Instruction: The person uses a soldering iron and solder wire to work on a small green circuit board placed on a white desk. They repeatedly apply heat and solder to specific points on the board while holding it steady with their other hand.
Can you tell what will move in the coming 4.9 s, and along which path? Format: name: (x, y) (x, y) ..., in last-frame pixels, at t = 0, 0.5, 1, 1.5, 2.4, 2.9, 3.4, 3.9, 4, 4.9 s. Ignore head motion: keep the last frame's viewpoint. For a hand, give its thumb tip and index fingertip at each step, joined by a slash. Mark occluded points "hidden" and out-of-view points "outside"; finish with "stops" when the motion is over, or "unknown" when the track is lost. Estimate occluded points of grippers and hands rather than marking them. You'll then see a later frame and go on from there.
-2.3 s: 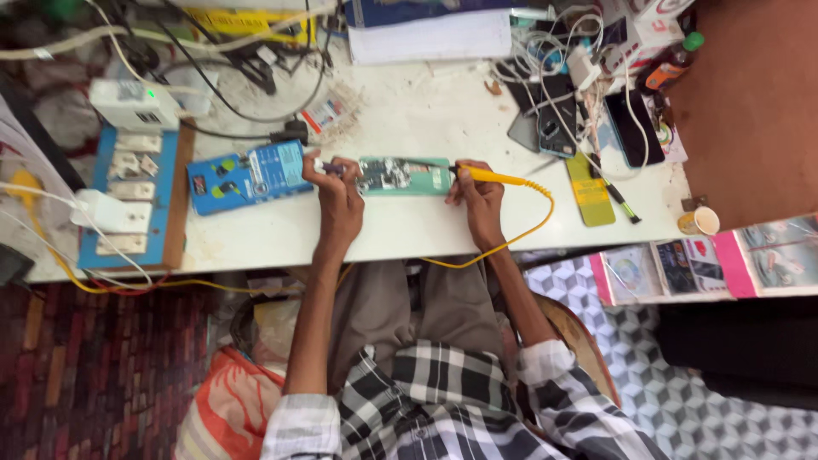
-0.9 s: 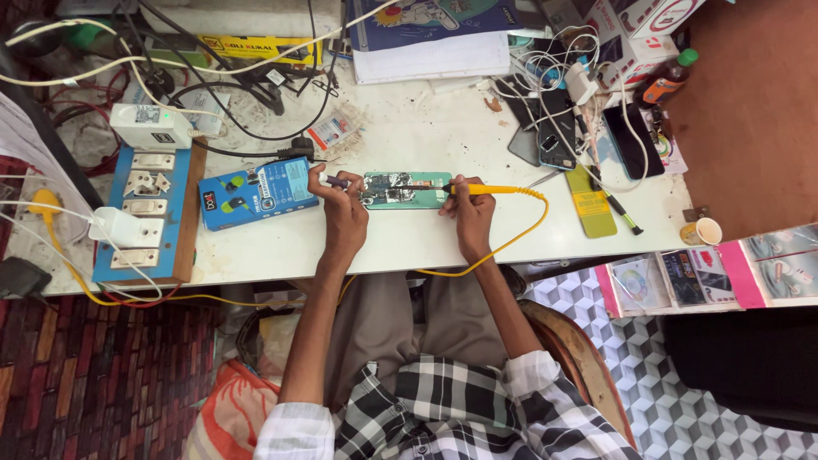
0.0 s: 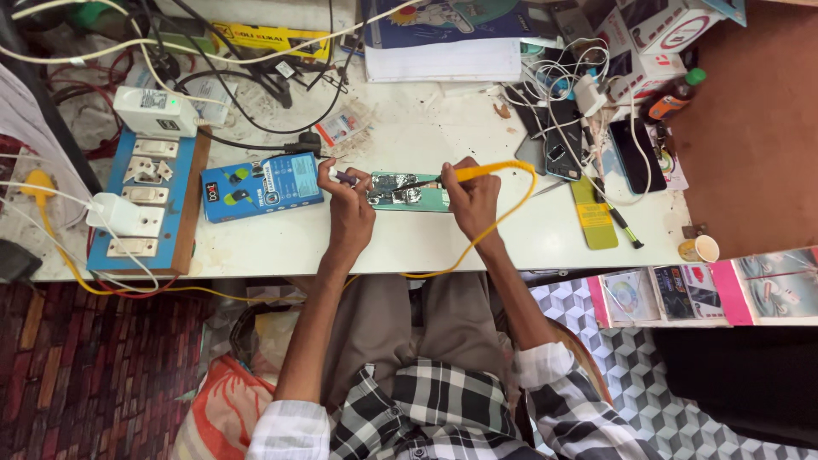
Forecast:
yellow soldering iron: (465, 174) (433, 162) (483, 186) (524, 211) (518, 217) (521, 215) (523, 215) (520, 205) (510, 201) (473, 190)
right hand: (445, 163)/(448, 181) (419, 149)/(427, 171) (475, 178)/(470, 179) (529, 211)/(516, 205) (532, 222)/(520, 205) (537, 218)/(521, 202) (541, 213)/(529, 208) (534, 205)/(525, 201) (523, 199)/(514, 195) (490, 174)/(474, 187)

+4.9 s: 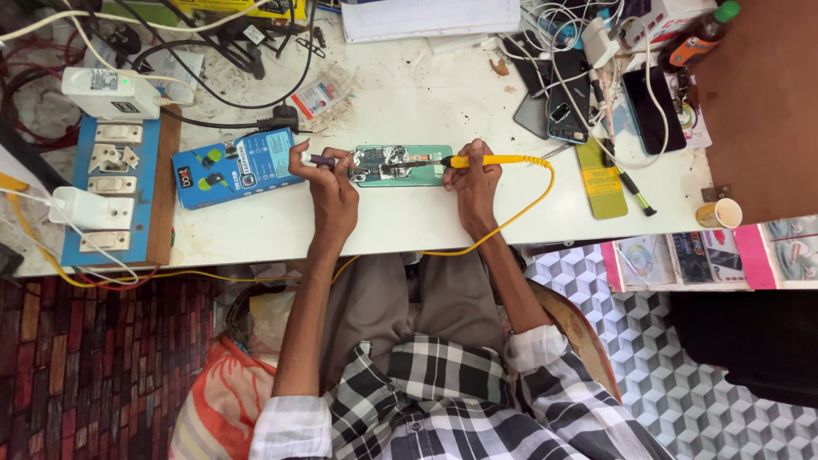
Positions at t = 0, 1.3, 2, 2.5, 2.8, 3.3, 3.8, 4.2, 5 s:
yellow soldering iron: (463, 161) (422, 143) (493, 154) (494, 174) (486, 162) (492, 160) (501, 165) (492, 163) (486, 166)
right hand: (481, 142)/(464, 158) (395, 123)/(416, 151) (513, 142)/(488, 147) (513, 168)/(488, 166) (487, 157)/(478, 155) (490, 162)/(482, 158) (495, 156)/(488, 156) (487, 153)/(482, 159) (474, 155)/(476, 162)

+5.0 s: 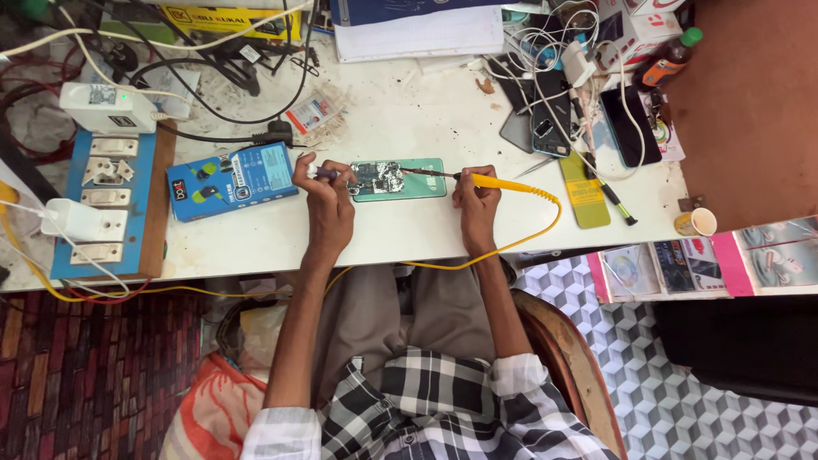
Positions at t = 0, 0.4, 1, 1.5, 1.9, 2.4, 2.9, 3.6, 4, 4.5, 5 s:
left hand: (341, 173)/(317, 155) (337, 172)/(313, 154) (326, 167)/(307, 150) (327, 166)/(307, 148) (328, 164)/(307, 145) (338, 170)/(319, 150) (337, 167)/(317, 147) (335, 165)/(314, 143) (341, 168)/(322, 147) (340, 168)/(321, 148) (335, 177)/(323, 150)

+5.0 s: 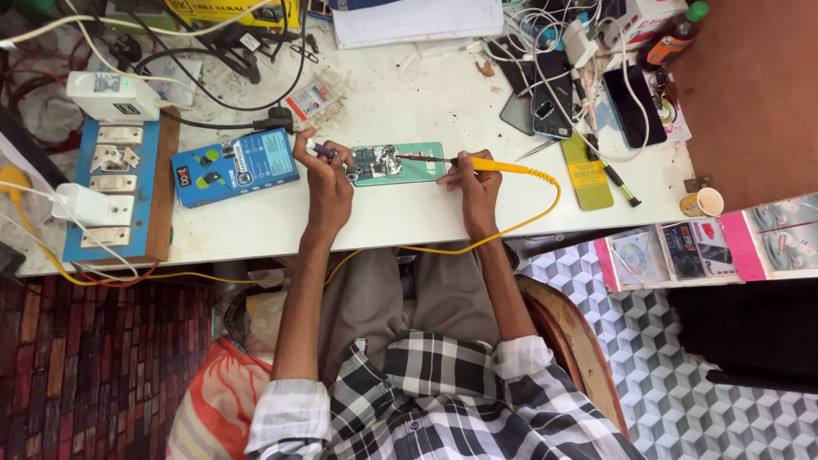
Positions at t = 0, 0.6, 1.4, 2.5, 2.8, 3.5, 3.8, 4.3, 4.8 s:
right hand: (464, 154)/(461, 164) (462, 152)/(461, 163) (462, 148)/(460, 154) (477, 148)/(470, 156) (464, 151)/(465, 148) stops

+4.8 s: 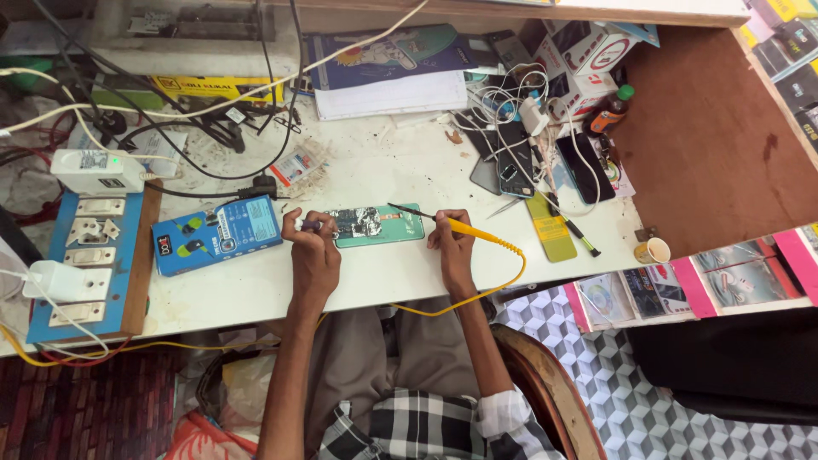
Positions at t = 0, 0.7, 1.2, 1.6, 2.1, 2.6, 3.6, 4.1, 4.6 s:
yellow soldering iron: (455, 225) (452, 220) (454, 227) (458, 227) (462, 225) (469, 226) (481, 234) (495, 240) (468, 239)
right hand: (441, 216)/(440, 219) (438, 217)/(439, 216) (440, 220)/(440, 220) (442, 221)/(445, 215) (448, 221)/(449, 214) (462, 217)/(452, 222) (462, 222)/(464, 218) (485, 221)/(476, 210) (432, 232)/(434, 226)

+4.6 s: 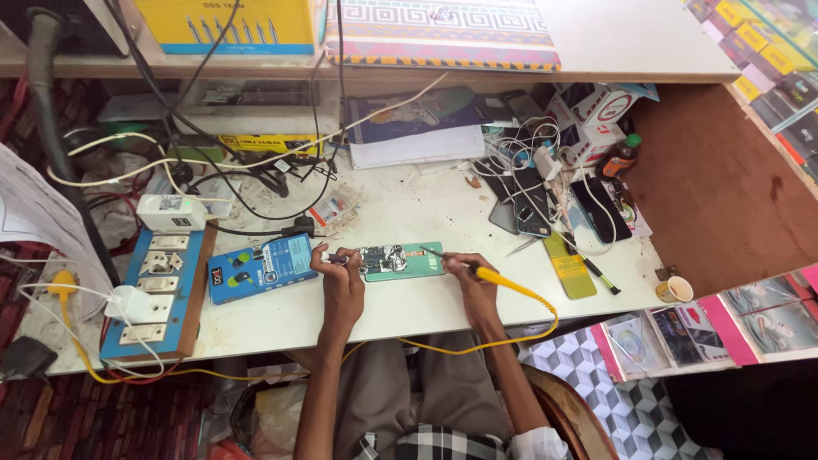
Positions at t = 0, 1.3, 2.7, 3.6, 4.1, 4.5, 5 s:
yellow soldering iron: (486, 273) (460, 268) stops
right hand: (451, 266)/(453, 261) (425, 262)/(433, 264) stops

